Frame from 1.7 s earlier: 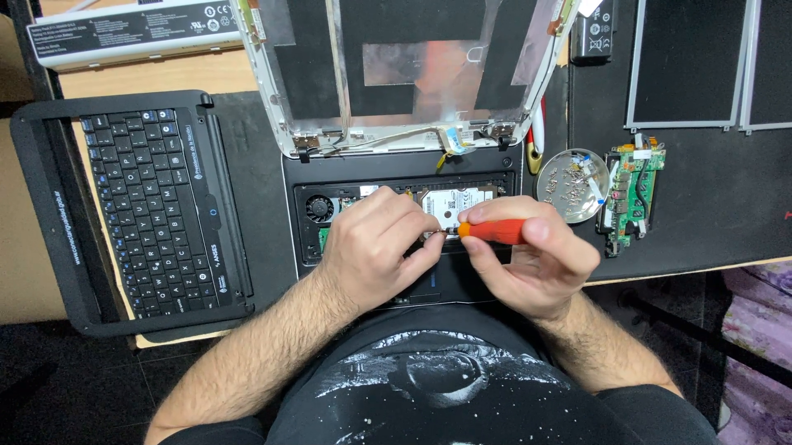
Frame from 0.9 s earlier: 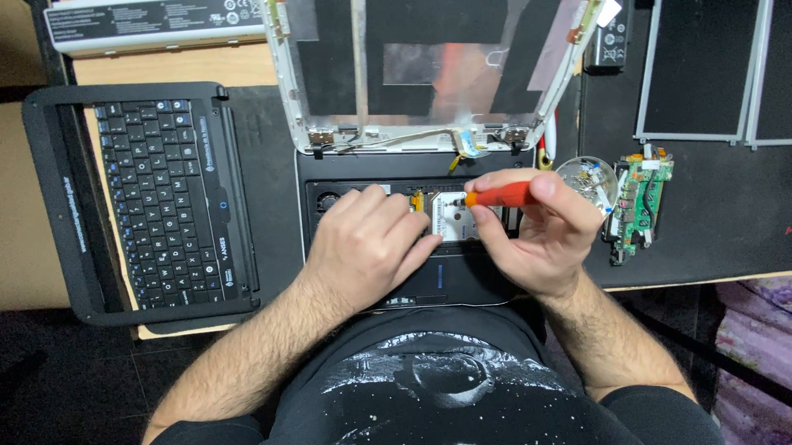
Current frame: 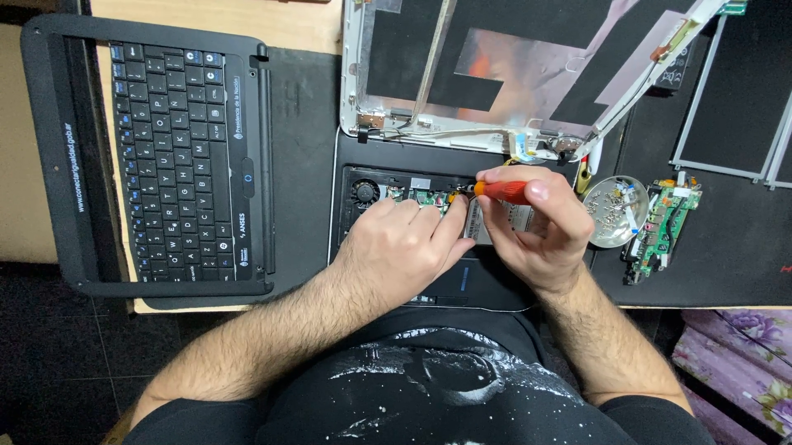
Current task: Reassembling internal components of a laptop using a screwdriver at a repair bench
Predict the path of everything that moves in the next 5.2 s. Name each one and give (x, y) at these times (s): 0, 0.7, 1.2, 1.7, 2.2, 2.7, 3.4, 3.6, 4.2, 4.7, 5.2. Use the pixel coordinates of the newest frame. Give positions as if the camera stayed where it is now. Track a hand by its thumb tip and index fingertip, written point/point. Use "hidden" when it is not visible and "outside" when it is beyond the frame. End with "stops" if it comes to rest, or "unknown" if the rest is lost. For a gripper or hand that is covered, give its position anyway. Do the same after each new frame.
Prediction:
right hand: (481, 198)/(532, 188) (481, 196)/(535, 185) (473, 195)/(508, 192) (474, 199)/(510, 201) (471, 194)/(514, 187) (484, 190)/(531, 189) (474, 197)/(515, 200) (473, 194)/(513, 191) (475, 198)/(514, 201) (472, 195)/(512, 195) (476, 195)/(517, 195)

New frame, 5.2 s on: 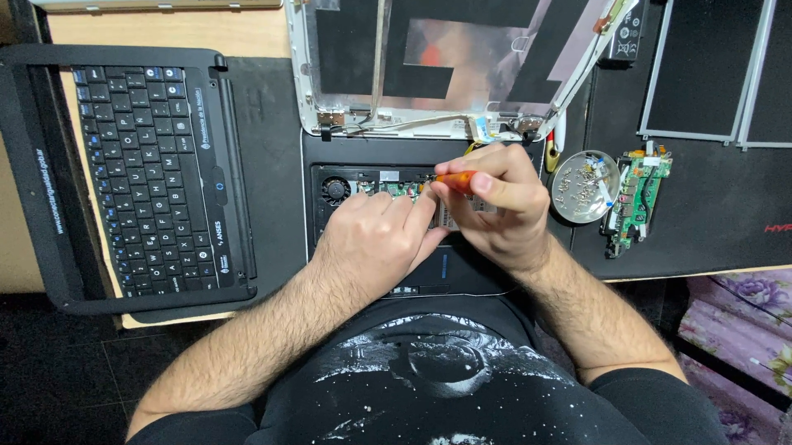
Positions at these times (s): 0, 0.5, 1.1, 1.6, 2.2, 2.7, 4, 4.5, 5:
right hand: (442, 181)/(473, 175) (438, 184)/(471, 178) (440, 180)/(469, 173) (446, 181)/(479, 172) (442, 185)/(476, 189) (446, 176)/(486, 171) (443, 185)/(478, 181) (441, 182)/(483, 180) (452, 181)/(503, 182)

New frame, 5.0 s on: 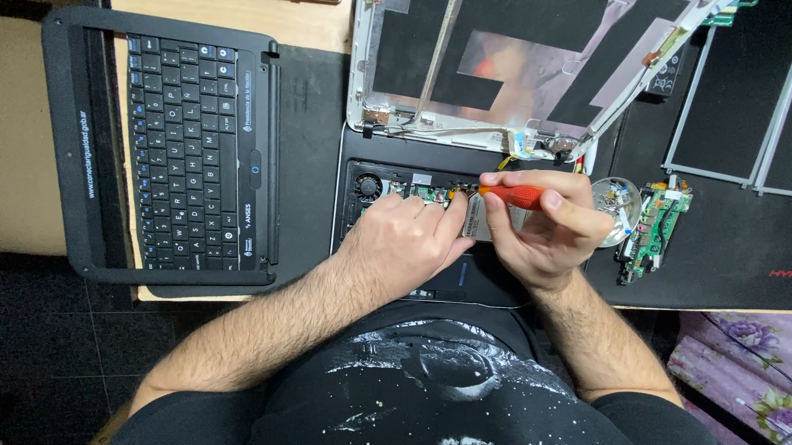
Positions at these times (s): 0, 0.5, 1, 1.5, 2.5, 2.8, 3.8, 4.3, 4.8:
red and orange screwdriver: (510, 194) (506, 189) (493, 190) (517, 205) (702, 258) (694, 252) (723, 248) (750, 245) (744, 233)
left hand: (463, 236)/(463, 199) (464, 237)/(469, 202) (466, 242)/(460, 212) (471, 242)/(467, 209) (474, 250)/(467, 239) (475, 251)/(466, 239) (475, 252)/(466, 239) (626, 243)/(632, 217) (628, 221)/(621, 214)
right hand: (492, 191)/(549, 197) (489, 187)/(541, 188) (478, 193)/(513, 186) (492, 206)/(530, 213) (676, 249)/(749, 275) (668, 243)/(737, 263) (702, 237)/(776, 254) (732, 232)/outside (722, 222)/outside

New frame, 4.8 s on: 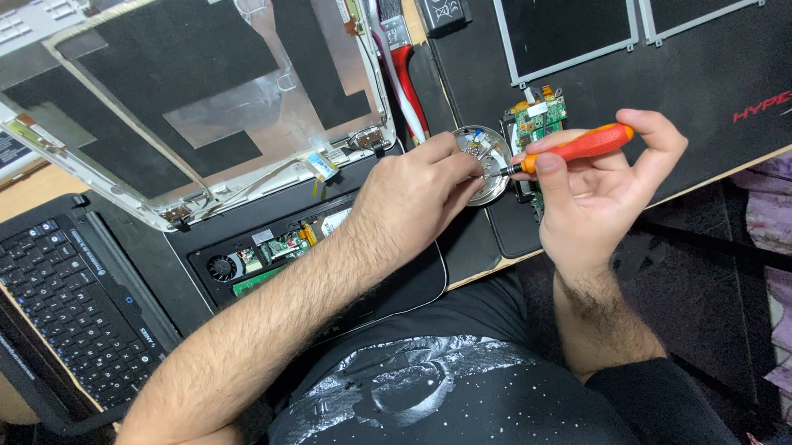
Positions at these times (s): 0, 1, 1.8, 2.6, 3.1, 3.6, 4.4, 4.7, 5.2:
red and orange screwdriver: (572, 150) (573, 171) (475, 209) (328, 252) (324, 261) (318, 278) (306, 292) (301, 304) (301, 304)
left hand: (478, 180)/(470, 176) (492, 189)/(476, 188) (265, 238)/(262, 244) (317, 305)/(295, 301) (317, 305)/(294, 302) (318, 305)/(295, 302) (319, 306)/(297, 298) (319, 307)/(299, 298) (315, 311)/(300, 301)
right hand: (545, 148)/(620, 124) (545, 176)/(626, 152) (460, 215)/(520, 183) (329, 267)/(332, 232) (327, 270)/(326, 251) (324, 284)/(318, 277) (318, 292)/(301, 297) (315, 302)/(296, 320) (314, 298)/(293, 324)

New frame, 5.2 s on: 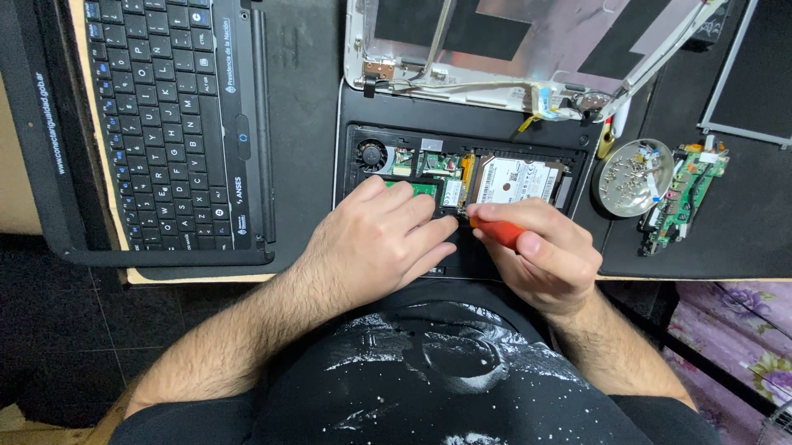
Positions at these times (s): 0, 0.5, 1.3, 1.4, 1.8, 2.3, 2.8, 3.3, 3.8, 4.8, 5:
red and orange screwdriver: (496, 230) (502, 231) (502, 245) (504, 249) (506, 238) (503, 233) (499, 236) (505, 242) (554, 221) (541, 215) (539, 214)
left hand: (455, 242)/(444, 226) (452, 243)/(443, 227) (452, 243)/(444, 228) (455, 243)/(445, 227) (462, 237)/(454, 223) (460, 236)/(451, 223) (462, 239)/(455, 224) (462, 240)/(455, 224) (469, 230)/(462, 215) (471, 217)/(472, 202) (470, 217)/(471, 202)
right hand: (478, 230)/(526, 245) (483, 232)/(539, 249) (491, 241)/(528, 265) (485, 244)/(532, 275) (488, 238)/(533, 261) (489, 234)/(525, 251) (484, 237)/(516, 253) (488, 238)/(526, 259) (520, 218)/(587, 202) (512, 214)/(547, 202) (511, 211)/(546, 200)

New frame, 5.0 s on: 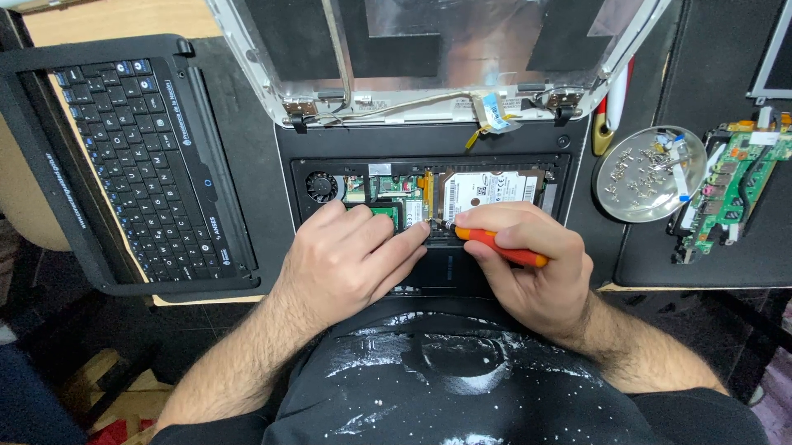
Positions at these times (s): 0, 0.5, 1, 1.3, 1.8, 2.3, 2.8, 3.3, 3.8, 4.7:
red and orange screwdriver: (493, 242) (489, 246) (489, 247) (489, 247) (489, 246) (495, 241) (489, 242) (487, 245) (490, 237) (472, 227)
left hand: (423, 246)/(428, 227) (422, 246)/(427, 228) (423, 246)/(428, 227) (421, 246)/(425, 226) (422, 245)/(427, 227) (414, 239)/(411, 221) (420, 250)/(418, 233) (427, 253)/(426, 227) (404, 232)/(385, 205) (415, 230)/(386, 191)
right hand: (464, 238)/(495, 229) (459, 243)/(487, 234) (461, 243)/(491, 239) (460, 243)/(491, 240) (461, 242)/(489, 238) (471, 237)/(503, 229) (469, 238)/(496, 232) (466, 239)/(491, 234) (466, 232)/(495, 229) (452, 226)/(489, 229)

